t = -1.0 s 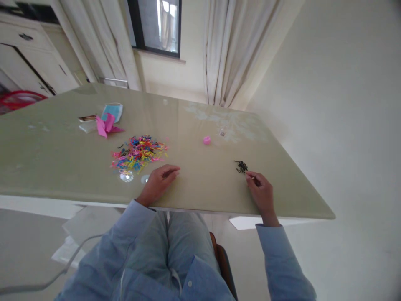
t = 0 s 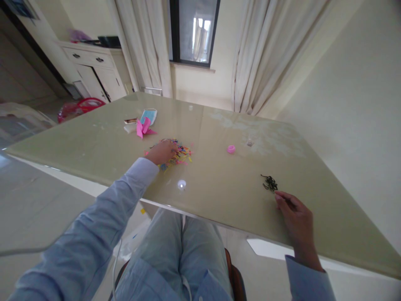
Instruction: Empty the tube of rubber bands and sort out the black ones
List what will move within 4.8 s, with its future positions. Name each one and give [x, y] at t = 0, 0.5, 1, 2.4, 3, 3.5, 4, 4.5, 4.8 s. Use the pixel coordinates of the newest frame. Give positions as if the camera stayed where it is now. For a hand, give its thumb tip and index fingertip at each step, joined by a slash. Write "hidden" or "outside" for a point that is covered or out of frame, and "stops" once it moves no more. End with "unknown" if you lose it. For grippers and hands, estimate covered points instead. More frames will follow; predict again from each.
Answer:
black rubber band: hidden hidden [183, 155] [273, 177] hidden hidden hidden hidden hidden
left hand: [175, 153]/[178, 155] [175, 150]/[176, 153] [182, 154]/[179, 158] [269, 175]/[269, 178] [260, 178]/[260, 181] [204, 178]/[206, 180] [199, 176]/[203, 178] stops
right hand: [277, 196]/[275, 193] [276, 196]/[275, 193] [276, 196]/[274, 193] [277, 197]/[272, 194] [278, 197]/[273, 193] [270, 195]/[268, 193] [202, 163]/[199, 156] [184, 149]/[180, 150] [185, 148]/[181, 148]

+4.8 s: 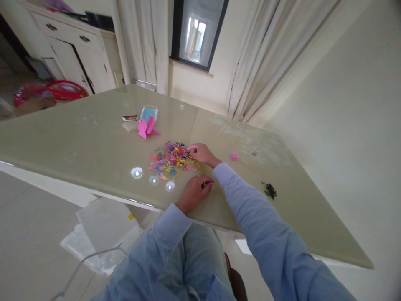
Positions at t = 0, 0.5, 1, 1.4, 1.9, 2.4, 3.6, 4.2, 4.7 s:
black rubber band: hidden [189, 152] [216, 167] [250, 190] [272, 198] [273, 193] hidden hidden hidden
left hand: [211, 183]/[215, 185] [210, 183]/[213, 184] [209, 182]/[212, 183] [209, 182]/[210, 183] [210, 182]/[209, 183] [211, 183]/[208, 183] [204, 175]/[203, 172] [174, 151]/[175, 152] unknown
right hand: [191, 153]/[186, 152] [192, 154]/[189, 154] [219, 170]/[219, 167] [252, 195]/[253, 190] [274, 205]/[274, 202] [274, 196]/[275, 194] [267, 204]/[262, 203] stops

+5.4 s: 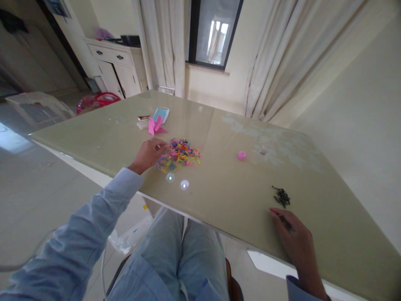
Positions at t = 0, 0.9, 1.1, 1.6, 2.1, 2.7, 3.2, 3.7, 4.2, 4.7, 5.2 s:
black rubber band: hidden hidden [184, 153] [215, 175] [243, 184] [279, 195] [283, 191] hidden hidden hidden hidden
left hand: [168, 147]/[167, 148] [172, 148]/[172, 151] [183, 154]/[181, 154] [211, 175]/[210, 176] [239, 185]/[235, 184] [278, 193]/[274, 193] [281, 193]/[280, 194] [237, 188]/[240, 189] [211, 184]/[214, 185] [211, 185]/[217, 186] [211, 186]/[217, 186]
right hand: [273, 214]/[270, 212] [273, 214]/[271, 212] [273, 213]/[270, 212] [274, 214]/[270, 212] [275, 214]/[270, 212] [275, 214]/[268, 212] [279, 215]/[273, 213] [278, 214]/[272, 213] [254, 198]/[252, 196] [198, 153]/[195, 150] [195, 151]/[192, 150]

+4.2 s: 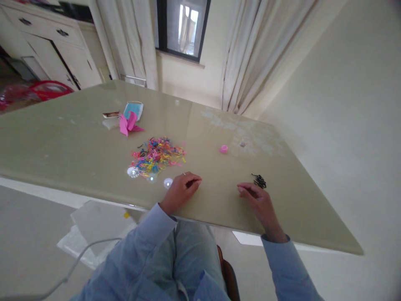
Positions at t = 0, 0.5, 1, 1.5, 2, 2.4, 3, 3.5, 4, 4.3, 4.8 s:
black rubber band: hidden hidden hidden hidden hidden hidden [200, 150] [246, 175] [266, 185] [269, 184] [265, 182]
right hand: [239, 188]/[237, 187] [182, 151]/[178, 148] [178, 149]/[174, 149] [179, 147]/[178, 149] [179, 148]/[177, 150] [178, 147]/[178, 150] [200, 156]/[200, 157] [245, 182]/[243, 183] [267, 189]/[264, 189] [274, 186]/[269, 186] [269, 183]/[264, 182]

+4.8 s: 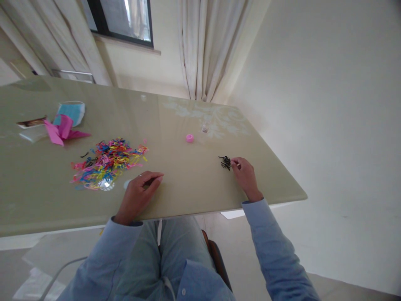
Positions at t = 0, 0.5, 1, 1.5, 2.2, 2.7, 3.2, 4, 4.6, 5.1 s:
black rubber band: hidden hidden hidden hidden hidden hidden hidden hidden [140, 176] [179, 176]
left hand: [162, 178]/[163, 178] [162, 178]/[164, 178] [143, 171]/[147, 171] [108, 170]/[112, 168] [94, 164]/[104, 160] [116, 169]/[117, 166] [109, 168]/[115, 168] [109, 162]/[113, 165] [131, 177]/[137, 179] [173, 177]/[176, 178]
right hand: [233, 161]/[230, 162] [214, 177]/[212, 176] [214, 178]/[212, 178] stops

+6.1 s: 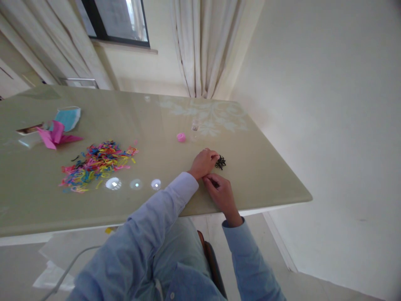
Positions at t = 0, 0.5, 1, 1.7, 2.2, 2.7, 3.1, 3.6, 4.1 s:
left hand: [218, 156]/[219, 159] [181, 176]/[185, 177] [137, 187]/[144, 186] [134, 186]/[143, 184] stops
right hand: [205, 178]/[201, 181] [206, 179]/[204, 180] [199, 179]/[201, 179] [112, 164]/[111, 165] [124, 164]/[124, 167] [122, 163]/[127, 162] [123, 161]/[123, 163] [118, 159]/[124, 164] [117, 156]/[119, 160]

